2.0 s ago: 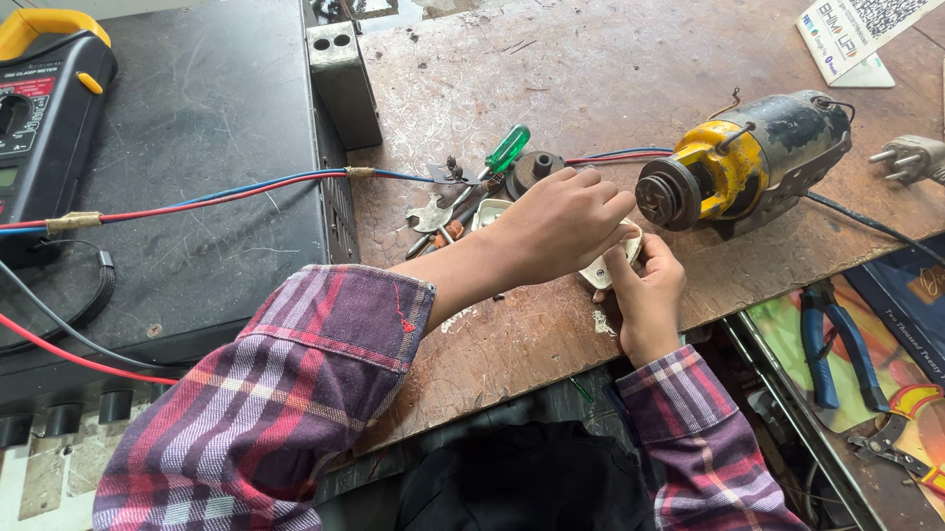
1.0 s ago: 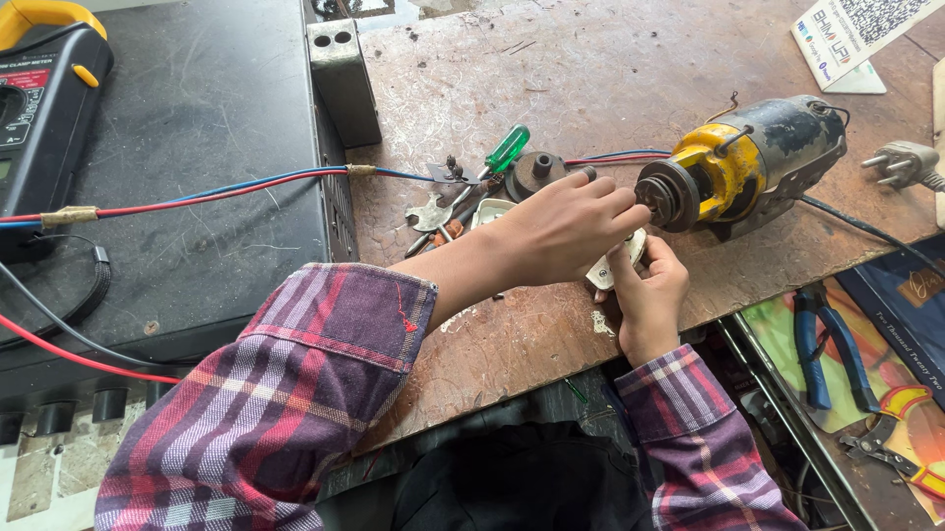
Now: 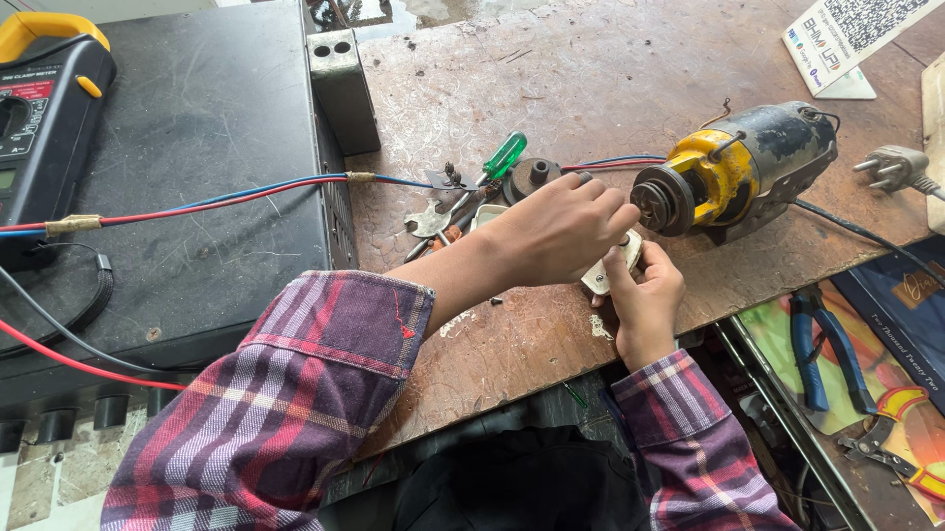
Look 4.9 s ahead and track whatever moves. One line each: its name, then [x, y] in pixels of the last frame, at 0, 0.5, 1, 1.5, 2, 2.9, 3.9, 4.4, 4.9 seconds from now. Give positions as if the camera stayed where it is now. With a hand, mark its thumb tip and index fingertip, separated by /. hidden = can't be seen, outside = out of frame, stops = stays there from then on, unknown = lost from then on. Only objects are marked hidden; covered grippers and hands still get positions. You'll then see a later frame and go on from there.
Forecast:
left hand: [600, 244]/[611, 223] [612, 240]/[609, 220] [612, 242]/[605, 223] [608, 241]/[605, 219] [605, 240]/[605, 223] [609, 261]/[624, 234] [603, 258]/[624, 231] [605, 245]/[605, 229] [589, 246]/[602, 231]

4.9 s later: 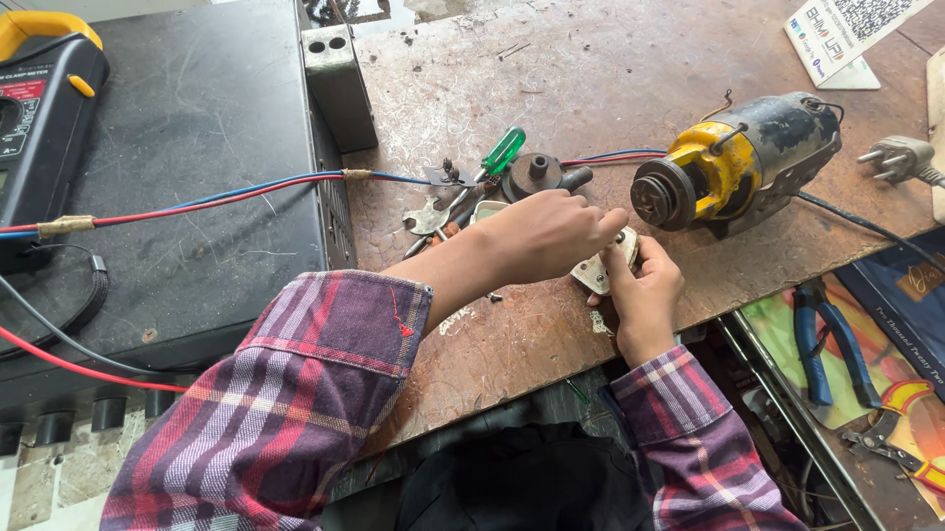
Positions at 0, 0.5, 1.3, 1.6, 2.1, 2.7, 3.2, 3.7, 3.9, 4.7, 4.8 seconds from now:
white plastic plug base: [605, 263] [600, 255] [597, 249] [599, 247] [594, 242] [561, 262] [560, 272] stops
small metal plug pin: hidden hidden hidden hidden hidden [653, 228] [633, 231] [627, 225] [611, 229] [625, 227] [625, 227]
left hand: [586, 240]/[599, 224] [582, 222]/[602, 198] [577, 229]/[592, 200] [576, 227]/[589, 197] [574, 217]/[588, 190] [553, 238]/[561, 210] [550, 246]/[564, 225] [566, 227]/[593, 208] [593, 228]/[624, 213] stops
right hand: [607, 241]/[604, 242] [608, 239]/[603, 238] [646, 231]/[605, 222] [640, 237]/[606, 217] [631, 239]/[617, 225] [657, 234]/[637, 231] [641, 241]/[618, 233] [632, 238]/[622, 223] [618, 245]/[613, 228] [633, 242]/[628, 227] [633, 242]/[628, 227]

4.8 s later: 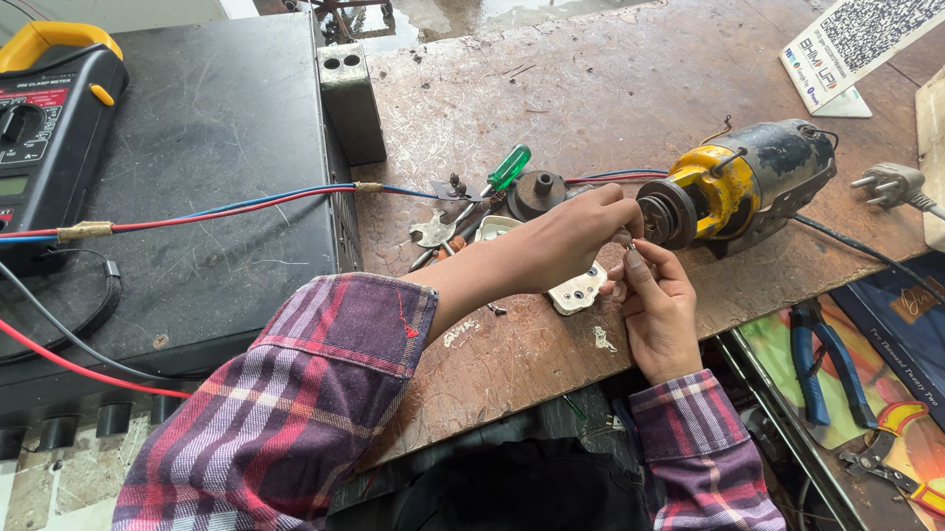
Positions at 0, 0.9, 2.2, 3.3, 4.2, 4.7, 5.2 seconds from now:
right hand: [636, 259]/[632, 244] [629, 262]/[620, 246] [627, 259]/[622, 244] [628, 260]/[610, 255] [651, 250]/[610, 273] [668, 247]/[609, 263] [645, 254]/[630, 248]

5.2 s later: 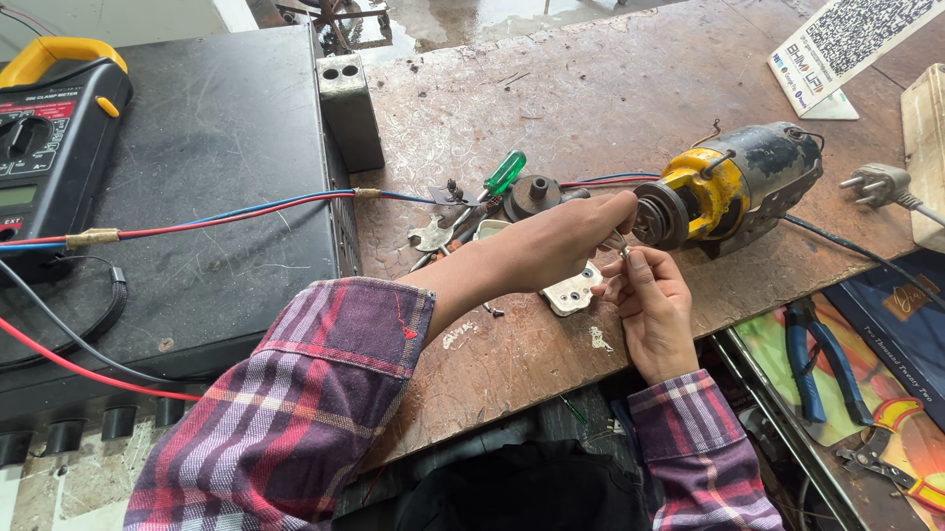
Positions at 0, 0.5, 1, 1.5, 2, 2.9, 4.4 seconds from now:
white plastic plug base: [571, 288] [571, 288] [571, 288] [571, 288] [571, 288] [571, 288] [590, 275]
left hand: [602, 240]/[617, 225] [602, 236]/[613, 224] [592, 236]/[612, 222] [584, 238]/[607, 226] [587, 237]/[610, 224] [589, 227]/[611, 210] [517, 187]/[525, 185]
right hand: [643, 258]/[628, 253] [640, 256]/[628, 241] [643, 253]/[620, 251] [633, 261]/[616, 253] [631, 260]/[618, 253] [654, 251]/[619, 261] [564, 301]/[590, 238]

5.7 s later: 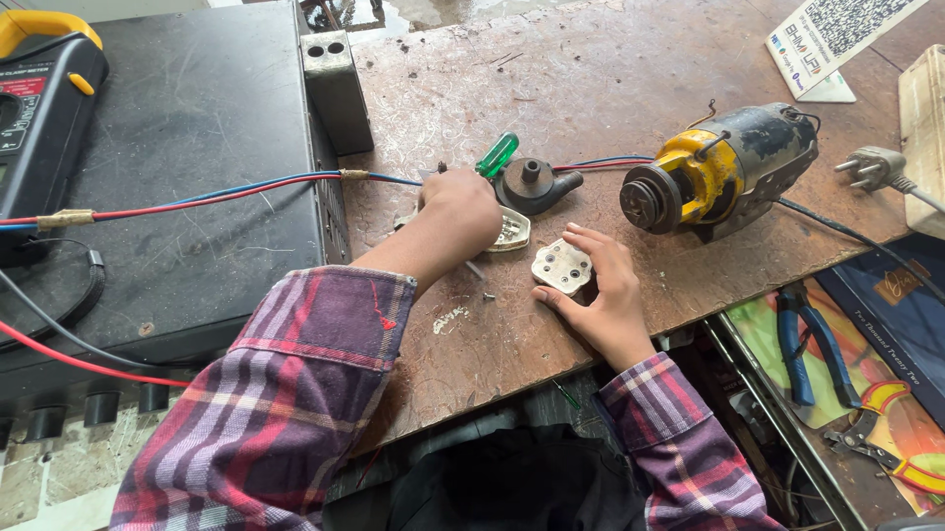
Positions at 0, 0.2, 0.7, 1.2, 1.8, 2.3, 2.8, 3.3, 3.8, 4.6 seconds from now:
white plastic plug base: [563, 267] [562, 269] [562, 267] [564, 267] [576, 268] [589, 264] [596, 265] [595, 265] [606, 264] [612, 258]
orange and black toothbrush: hidden hidden hidden hidden hidden hidden [543, 207] [575, 212] [567, 226] [549, 206]
white hollow plug cover: [505, 230] [505, 230] [505, 230] [512, 233] [526, 235] [532, 235] [521, 251] stops
left hand: [472, 227]/[473, 212] [475, 235]/[473, 218] [471, 245]/[463, 222] [482, 249]/[467, 215] [500, 255]/[496, 227] [513, 248]/[505, 218] [530, 224]/[532, 196] [553, 225]/[566, 204] [573, 223]/[579, 226] [542, 210]/[553, 213]
right hand: [537, 291]/[567, 236] [541, 290]/[564, 244] [541, 287]/[574, 237] [538, 292]/[582, 235] [547, 296]/[596, 234] [558, 292]/[609, 229] [568, 292]/[619, 229] [566, 292]/[620, 228] [581, 292]/[630, 232] [621, 270]/[643, 226]

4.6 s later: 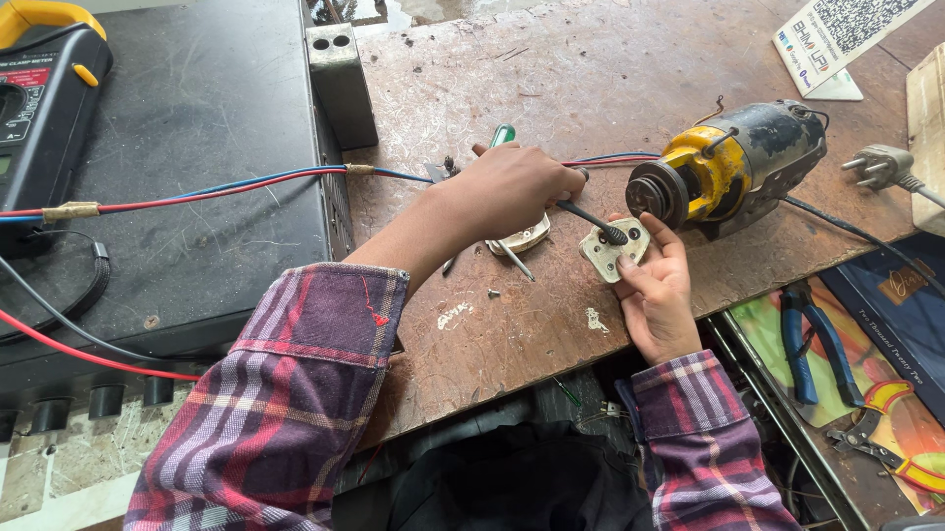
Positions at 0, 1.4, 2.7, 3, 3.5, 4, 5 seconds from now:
white plastic plug base: [614, 248] [612, 253] [620, 250] [617, 251] [611, 241] [611, 246] [472, 169]
orange and black toothbrush: [549, 196] [543, 212] [547, 201] [529, 197] [538, 224] stops
left hand: [542, 201]/[553, 204] [529, 210]/[536, 217] [540, 196]/[542, 205] [532, 195]/[524, 208] [535, 234]/[556, 215] [584, 247]/[614, 209] [485, 201]/[471, 158]
right hand: [623, 260]/[644, 216] [616, 264]/[642, 226] [622, 259]/[650, 222] [623, 260]/[648, 222] [618, 255]/[640, 212] [629, 252]/[637, 212] [636, 235]/[614, 215]

